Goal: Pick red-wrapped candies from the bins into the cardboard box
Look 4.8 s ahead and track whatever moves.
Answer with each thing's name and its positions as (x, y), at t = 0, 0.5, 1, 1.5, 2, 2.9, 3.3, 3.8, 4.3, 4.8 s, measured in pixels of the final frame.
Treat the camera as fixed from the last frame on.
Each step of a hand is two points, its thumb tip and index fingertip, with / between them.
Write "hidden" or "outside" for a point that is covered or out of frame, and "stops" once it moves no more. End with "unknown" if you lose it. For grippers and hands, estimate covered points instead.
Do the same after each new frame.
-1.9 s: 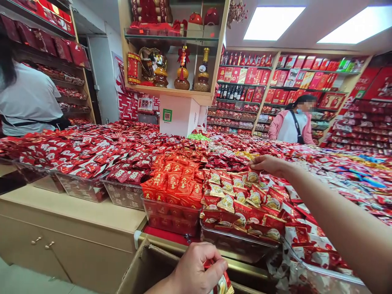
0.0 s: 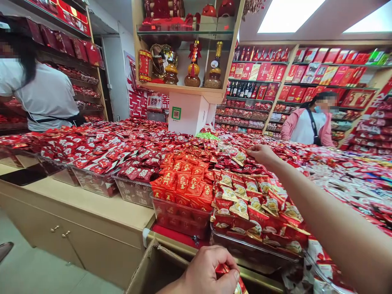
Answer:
red and gold candy packet: (239, 158) (241, 178) (290, 176) (279, 189) (225, 180) hidden hidden hidden hidden hidden
red and gold candy packet: (232, 279) (232, 282) (233, 281) (233, 282) (223, 274) (239, 273) (243, 263) (234, 258) (261, 207) (237, 177)
red and gold candy packet: hidden hidden hidden hidden hidden outside outside (226, 291) (218, 278) (218, 281)
left hand: (233, 276)/(239, 278) (233, 274)/(237, 278) (233, 272)/(236, 279) (233, 272)/(237, 278) (235, 281)/(240, 280) (245, 273)/(231, 238) (237, 252)/(226, 233) (240, 258)/(231, 230) (225, 241)/(221, 228) (224, 254)/(229, 247)
right hand: (243, 153)/(244, 157) (240, 169)/(244, 171) (287, 169)/(294, 171) (282, 181)/(284, 183) (223, 174)/(222, 175) (246, 264)/(242, 256) (249, 273)/(241, 266) (248, 269)/(240, 258) (267, 213)/(266, 209) (241, 179)/(242, 181)

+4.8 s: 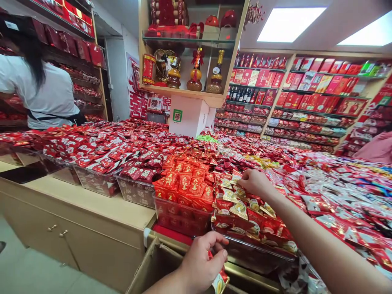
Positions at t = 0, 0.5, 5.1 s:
red and gold candy packet: (219, 278) (220, 276) outside
left hand: (225, 253)/(229, 247) (223, 241)/(225, 238) (263, 239)/(263, 222)
right hand: (241, 181)/(242, 184) (239, 219)/(239, 220) outside

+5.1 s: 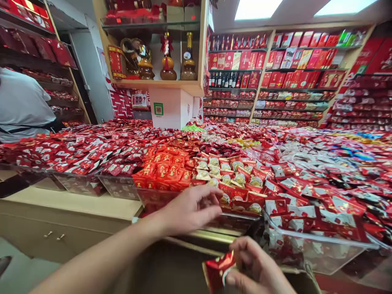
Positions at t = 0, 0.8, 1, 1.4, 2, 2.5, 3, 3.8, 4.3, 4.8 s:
red and gold candy packet: (219, 271) (208, 231) (200, 233) (224, 157) (229, 163) (227, 163) (228, 144) hidden hidden outside
left hand: (219, 205)/(223, 192) (205, 251)/(207, 220) (198, 242)/(207, 219) (197, 238)/(200, 216) (206, 260)/(211, 234) (204, 260)/(213, 238) (201, 224)/(202, 203) (233, 163)/(229, 161) outside (210, 269)/(219, 263)
right hand: (228, 268)/(231, 251) (209, 249)/(210, 247) (208, 250)/(204, 240) (226, 158)/(228, 156) (232, 157)/(229, 157) (228, 158)/(224, 152) (230, 141)/(230, 144) unknown

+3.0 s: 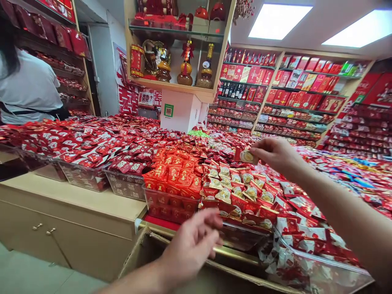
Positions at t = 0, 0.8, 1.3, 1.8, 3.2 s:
red and gold candy packet: (246, 156) hidden hidden outside (217, 244)
left hand: (221, 233)/(220, 212) (245, 174)/(241, 172) outside (229, 282)/(237, 278) (222, 247)/(219, 236)

